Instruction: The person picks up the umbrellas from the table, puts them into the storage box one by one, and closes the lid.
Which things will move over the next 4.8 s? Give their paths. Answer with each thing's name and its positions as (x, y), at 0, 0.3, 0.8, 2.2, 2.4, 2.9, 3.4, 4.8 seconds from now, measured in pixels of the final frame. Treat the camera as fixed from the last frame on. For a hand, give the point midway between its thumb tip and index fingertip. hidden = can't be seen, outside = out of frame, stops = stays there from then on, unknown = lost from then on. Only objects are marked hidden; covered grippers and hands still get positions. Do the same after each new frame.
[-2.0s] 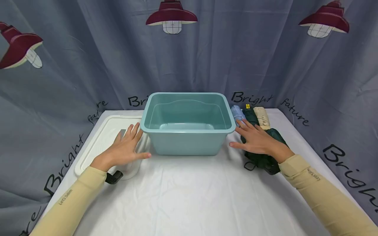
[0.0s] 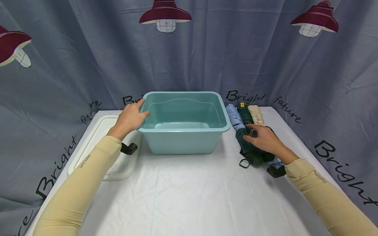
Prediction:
dark green folded umbrella with yellow tag: (248, 147) (248, 147) (247, 148) (243, 149) (243, 149) (242, 149) (241, 149) (240, 125)
right hand: (250, 131) (247, 133) (247, 132) (243, 134) (242, 134) (241, 135) (240, 135) (239, 111)

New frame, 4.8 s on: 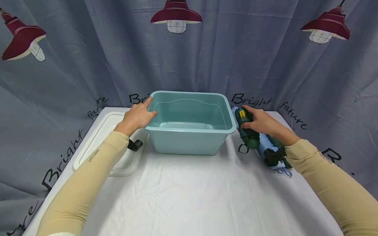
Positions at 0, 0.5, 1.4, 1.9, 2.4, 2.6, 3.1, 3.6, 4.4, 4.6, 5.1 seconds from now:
dark green folded umbrella with yellow tag: (247, 128) (248, 115) (219, 106) (199, 106) (186, 109) (185, 109) (179, 113) (174, 118) (168, 125) (166, 125) (162, 126)
right hand: (246, 114) (246, 100) (216, 91) (195, 93) (183, 98) (181, 98) (176, 104) (170, 113) (166, 124) (165, 124) (163, 124)

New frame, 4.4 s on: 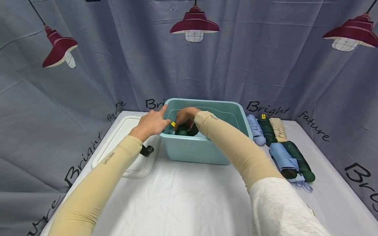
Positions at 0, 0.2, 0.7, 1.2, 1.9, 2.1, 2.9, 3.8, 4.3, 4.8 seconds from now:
right hand: (181, 129) (179, 129) (177, 129) (179, 127) (183, 120) (187, 119) (205, 117) (235, 119) (251, 119) (265, 123)

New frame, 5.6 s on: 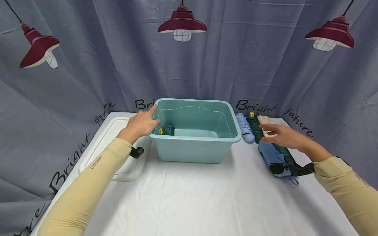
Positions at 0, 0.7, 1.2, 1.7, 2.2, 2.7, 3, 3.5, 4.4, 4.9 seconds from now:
light blue folded umbrella with black lining: (273, 157) (273, 157) (273, 156) (269, 157) (266, 157) (266, 158) (266, 157) (264, 152) (258, 135) (252, 125)
right hand: (263, 133) (270, 144) (269, 146) (269, 147) (265, 147) (265, 147) (265, 146) (263, 140) (258, 123) (254, 113)

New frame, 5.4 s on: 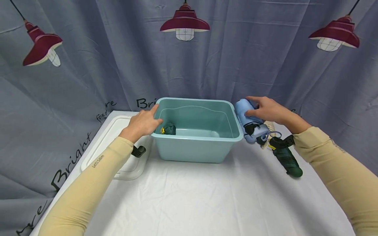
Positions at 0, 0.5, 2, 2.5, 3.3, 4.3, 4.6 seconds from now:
light blue folded umbrella with black lining: (249, 119) (241, 113) (214, 113) (205, 119) (195, 126) (186, 131) (184, 132)
right hand: (250, 105) (241, 100) (211, 103) (202, 110) (192, 118) (185, 130) (185, 132)

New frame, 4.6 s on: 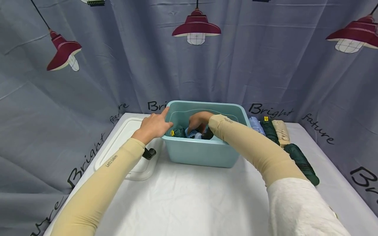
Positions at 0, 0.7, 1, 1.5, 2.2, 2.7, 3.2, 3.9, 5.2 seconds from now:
right hand: (195, 135) (194, 137) (193, 133) (194, 130) (196, 130) (198, 128) (204, 125) (220, 120) (266, 123)

